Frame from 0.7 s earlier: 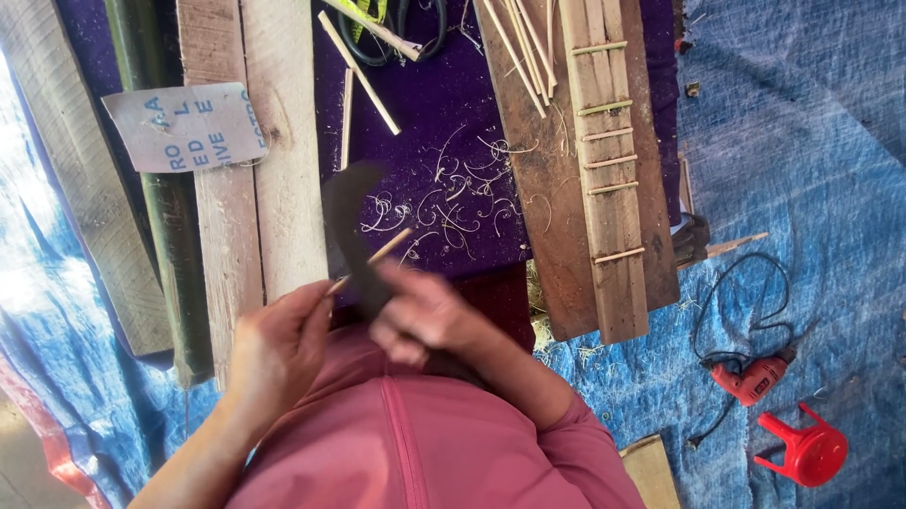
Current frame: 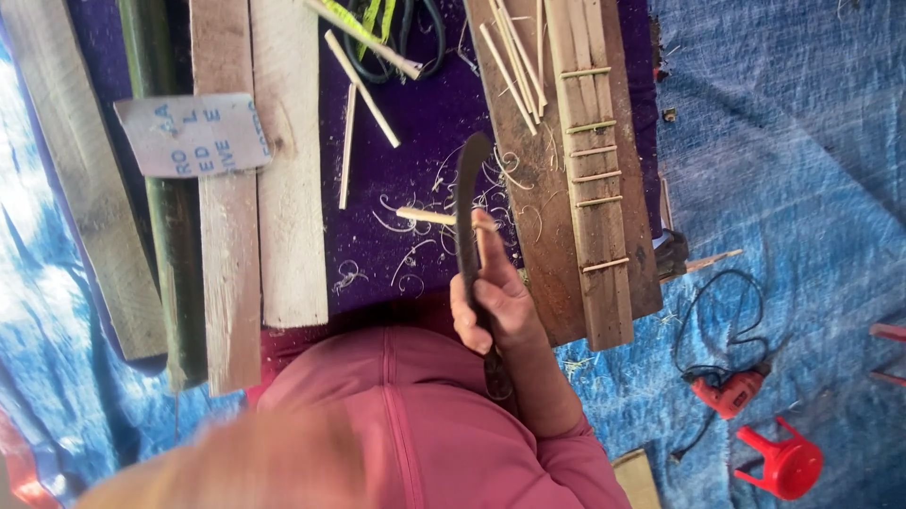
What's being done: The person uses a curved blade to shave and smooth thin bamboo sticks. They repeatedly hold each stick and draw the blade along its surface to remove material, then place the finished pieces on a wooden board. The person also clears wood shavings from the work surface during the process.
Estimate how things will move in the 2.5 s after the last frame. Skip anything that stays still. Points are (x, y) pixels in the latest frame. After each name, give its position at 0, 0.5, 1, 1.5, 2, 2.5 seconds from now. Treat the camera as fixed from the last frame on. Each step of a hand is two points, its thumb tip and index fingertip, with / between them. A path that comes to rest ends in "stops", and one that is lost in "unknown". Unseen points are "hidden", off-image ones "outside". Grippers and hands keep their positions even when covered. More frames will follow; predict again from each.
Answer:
dark curved blade knife: (466, 247) (449, 256) (456, 260) (464, 253) (366, 274) (382, 268)
thin bamboo stick: (444, 219) (447, 219) (423, 233) (401, 187) (390, 256) (329, 261)
right hand: (474, 290)/(478, 213) (460, 290)/(465, 217) (470, 300)/(460, 217) (475, 290)/(463, 214) (397, 304)/(368, 251) (406, 289)/(386, 225)

